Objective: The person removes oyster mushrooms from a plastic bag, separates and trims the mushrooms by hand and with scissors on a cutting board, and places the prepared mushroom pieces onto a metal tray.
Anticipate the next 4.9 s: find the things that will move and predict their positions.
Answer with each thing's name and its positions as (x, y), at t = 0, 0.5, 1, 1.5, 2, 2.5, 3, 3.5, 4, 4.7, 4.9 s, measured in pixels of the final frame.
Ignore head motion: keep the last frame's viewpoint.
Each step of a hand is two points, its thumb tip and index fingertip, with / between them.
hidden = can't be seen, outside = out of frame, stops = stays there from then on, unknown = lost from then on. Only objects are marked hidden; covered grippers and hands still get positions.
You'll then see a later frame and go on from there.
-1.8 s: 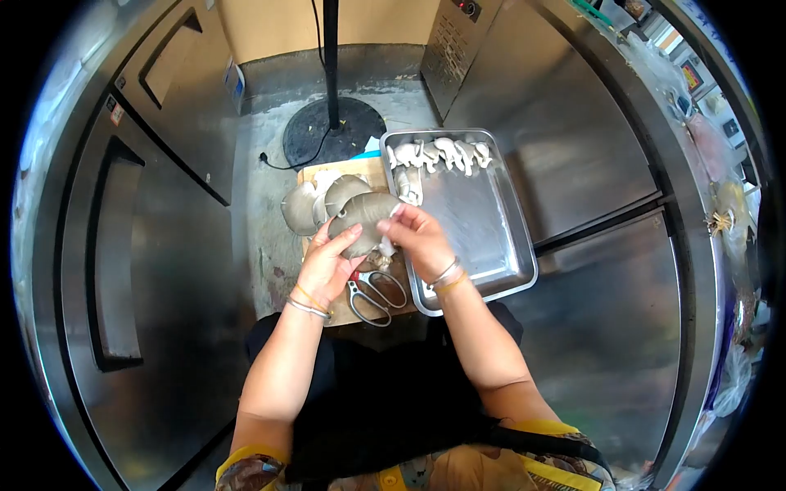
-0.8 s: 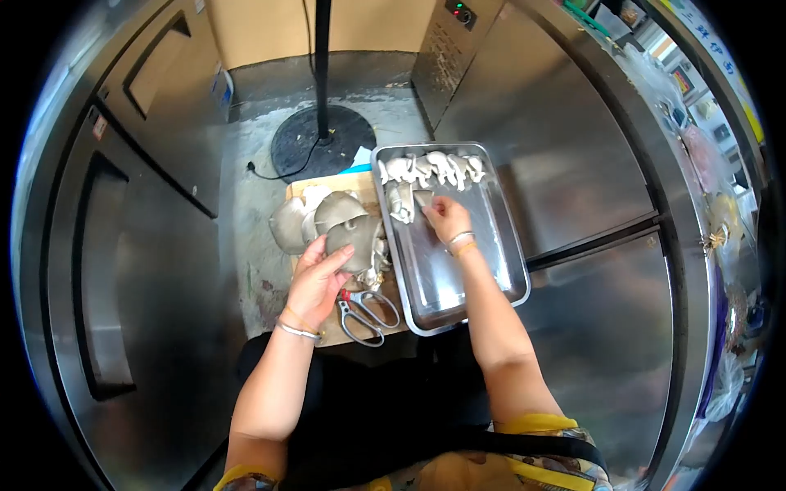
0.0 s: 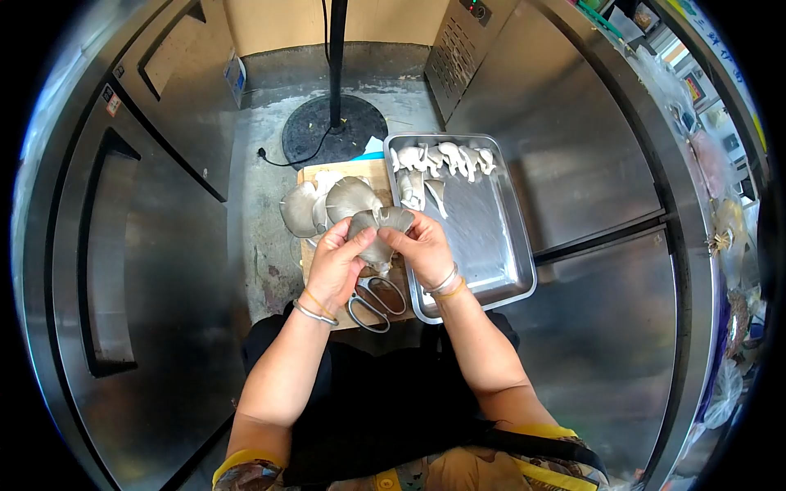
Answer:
gray oyster mushroom cap: (371, 237) (364, 225) (352, 220) (358, 224) (370, 221) (442, 183) (452, 188) stops
large round oyster mushroom cap: (351, 196) (351, 196) (351, 196) (351, 196) (351, 196) (351, 196) (351, 196) (351, 196) (341, 206) (333, 203) (339, 191)
thin torn mushroom strip: hidden (389, 204) (434, 190) stops
left hand: (370, 228)/(372, 217) (359, 223)/(358, 207) (343, 217)/(339, 209) (352, 224)/(347, 212) (363, 226)/(360, 209) (357, 225)/(361, 212) unknown
right hand: (383, 234)/(380, 218) (394, 227)/(394, 217) (430, 196)/(437, 191) (435, 195)/(445, 190) (377, 241)/(375, 233) (443, 194)/(443, 190) (458, 189)/(455, 189) (466, 186)/(469, 184) (363, 227)/(367, 187) (354, 219)/(347, 179) (351, 215)/(349, 178)

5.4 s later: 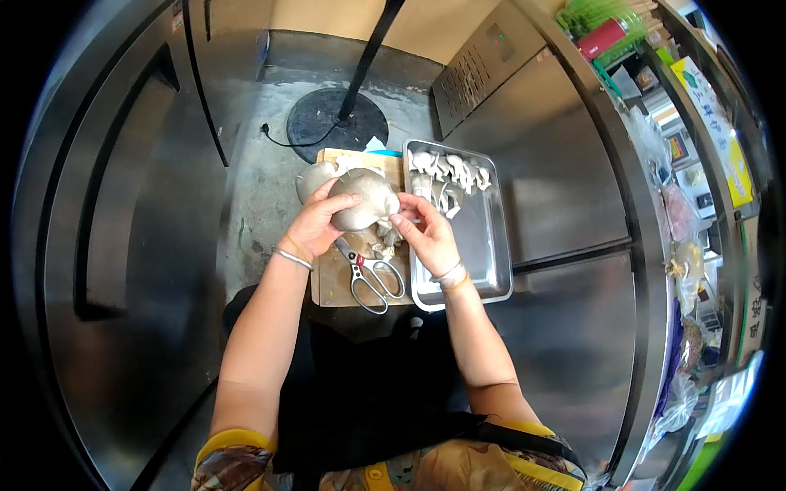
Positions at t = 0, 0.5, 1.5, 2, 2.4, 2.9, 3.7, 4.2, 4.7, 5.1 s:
large round oyster mushroom cap: (362, 199) (386, 227) (394, 239) (387, 235) (391, 214) (381, 209) (385, 201) (403, 212) stops
torn mushroom slice: hidden hidden hidden (408, 231) (404, 207) (401, 195) (471, 202) stops
left hand: (357, 196)/(358, 177) (381, 224)/(379, 197) (398, 227)/(395, 215) (391, 217)/(393, 207) (397, 215)/(389, 193) (394, 208)/(382, 185) (380, 193)/(381, 181) (401, 207)/(400, 192) (408, 212)/(405, 201) (401, 205)/(402, 194)
right hand: (395, 221)/(399, 197) (411, 220)/(411, 210) (405, 233)/(400, 226) (416, 221)/(412, 215) (419, 209)/(415, 203) (406, 212)/(405, 207) (471, 206)/(478, 208) (462, 200)/(461, 195) (417, 217)/(411, 205) (429, 207)/(426, 199)

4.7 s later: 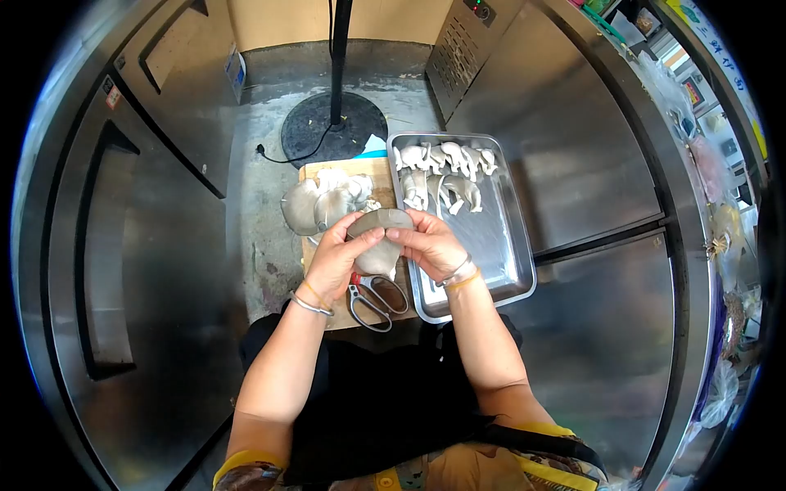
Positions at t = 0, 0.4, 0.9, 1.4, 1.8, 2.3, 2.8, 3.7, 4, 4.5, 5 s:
large round oyster mushroom cap: (378, 239) (372, 236) (374, 206) (360, 202) (379, 213) (391, 228) (337, 214) (394, 238) (463, 196) (498, 186) (499, 197)
torn mushroom wedge: hidden (412, 219) (417, 202) (476, 183) (475, 188) (475, 195) stops
left hand: (379, 230)/(379, 214) (371, 223)/(374, 207) (373, 226)/(370, 211) (362, 216)/(356, 207) (380, 230)/(376, 209) (384, 231)/(385, 217) (325, 202)/(329, 195) (396, 233)/(398, 219) (393, 228)/(397, 213) (310, 206)/(313, 196) (258, 221)/(254, 211)
right hand: (394, 232)/(387, 218) (406, 217)/(402, 209) (406, 217)/(414, 217) (468, 192)/(482, 185) (454, 195)/(460, 181) (396, 233)/(393, 218) (498, 182)/(499, 177) (418, 253)/(416, 224) (466, 213)/(470, 199) (491, 184)/(496, 178) (347, 213)/(346, 199)

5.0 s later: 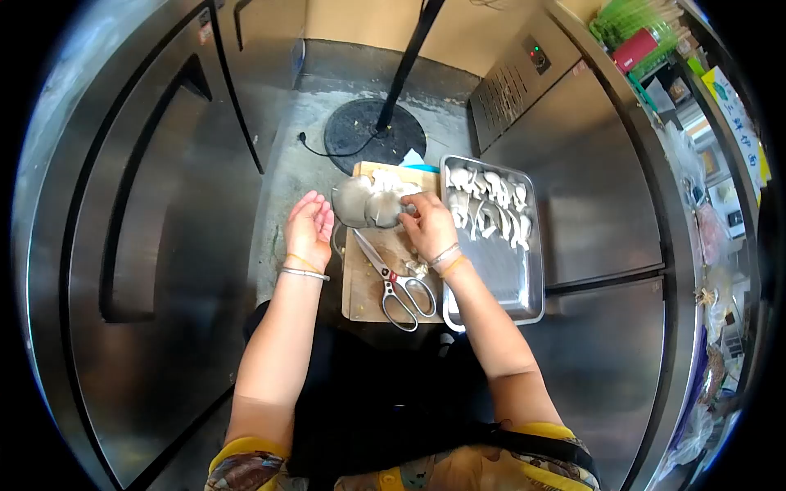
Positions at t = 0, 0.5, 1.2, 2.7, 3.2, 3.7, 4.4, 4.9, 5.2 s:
red-trimmed kitchen scissors: (398, 287) (398, 287) (398, 287) (393, 290) (438, 299) (422, 311) (418, 312) (411, 281) (410, 273)
oyster mushroom cluster: (372, 201) (372, 201) (377, 198) (342, 226) (360, 224) (362, 233) (377, 244) (353, 222) (353, 227)
left hand: (317, 202)/(313, 192) (325, 213)/(314, 205) (343, 203)/(335, 192) (322, 225)/(339, 224) (356, 231)/(370, 223) (365, 242)/(377, 236) (385, 247)/(392, 246) (351, 220)/(358, 219) (346, 219)/(355, 219)
right hand: (407, 214)/(409, 201) (394, 180)/(399, 167) (382, 177)/(384, 168) (399, 305)/(408, 288) (432, 317)/(437, 298) (415, 322)/(421, 303) (405, 305)/(404, 308) (401, 293)/(414, 282) (411, 301)/(416, 283)

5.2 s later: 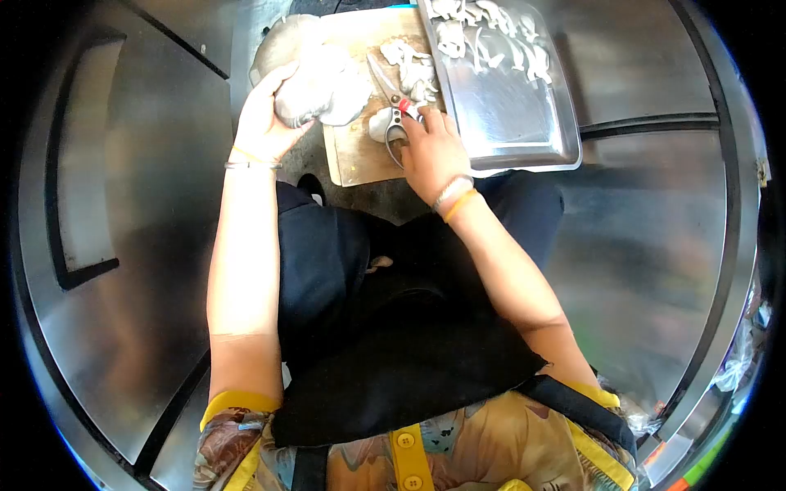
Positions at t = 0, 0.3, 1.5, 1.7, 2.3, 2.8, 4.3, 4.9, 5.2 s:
oyster mushroom cluster: (311, 76) (303, 72) (257, 75) (257, 75) (304, 51) (360, 11) (349, 27) (331, 24) (316, 27)
small oyster mushroom: (379, 263) (379, 255) (375, 222) (379, 121) (450, 25) (442, 24) (392, 60) (447, 40) (532, 41)
left hand: (288, 62)/(304, 61) (286, 58)/(301, 53) (243, 70)/(258, 61) (239, 67)/(256, 58) (284, 42)/(303, 39) (327, 2)/(349, 1) (318, 20)/(338, 12) (299, 21)/(320, 12) (287, 25)/(305, 14)
right hand: (408, 146)/(409, 123) (368, 258)/(368, 255) (384, 210)/(371, 205) (396, 123)/(377, 108) (469, 28)/(436, 29) (459, 29)/(436, 24) (403, 59)/(382, 53) (451, 49)/(444, 48) (530, 42)/(544, 43)

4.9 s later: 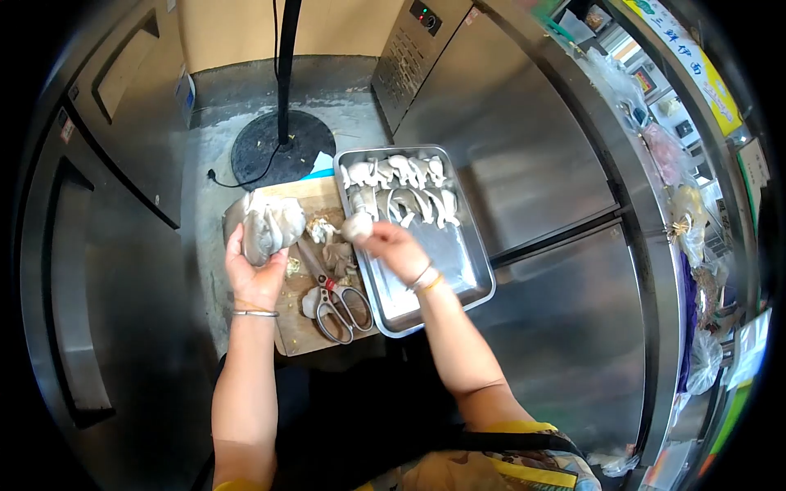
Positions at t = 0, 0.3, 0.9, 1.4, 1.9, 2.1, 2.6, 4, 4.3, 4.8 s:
red-trimmed kitchen scissors: (333, 297) (333, 297) (333, 297) (333, 297) (321, 283) (325, 291) (328, 283) stops
oyster mushroom cluster: (264, 223) (253, 225) (242, 228) (237, 225) (235, 226) (241, 225) (231, 233) (248, 225) (253, 223) (265, 214)
small oyster mushroom: (357, 227) (438, 191) (432, 199) (432, 199) (432, 199) (432, 199) (432, 199) (432, 199) hidden hidden
small round oyster mushroom: (313, 302) (313, 302) (313, 302) (313, 302) (313, 302) (313, 302) (313, 302) (397, 222) (417, 193) hidden
left hand: (239, 223)/(255, 209) (230, 224)/(243, 210) (220, 225)/(232, 213) (216, 222)/(229, 210) (212, 221)/(226, 209) (218, 221)/(232, 211) (210, 226)/(224, 217) (225, 219)/(239, 209) (227, 218)/(242, 208) (241, 211)/(257, 202)
right hand: (360, 240)/(355, 236) (435, 195)/(448, 191) (327, 257)/(320, 246) (321, 267)/(314, 255) (319, 329)/(312, 306) (326, 330)/(323, 314) (326, 316)/(318, 304) (405, 214)/(404, 212) (428, 184)/(429, 185) (390, 200)/(390, 194)

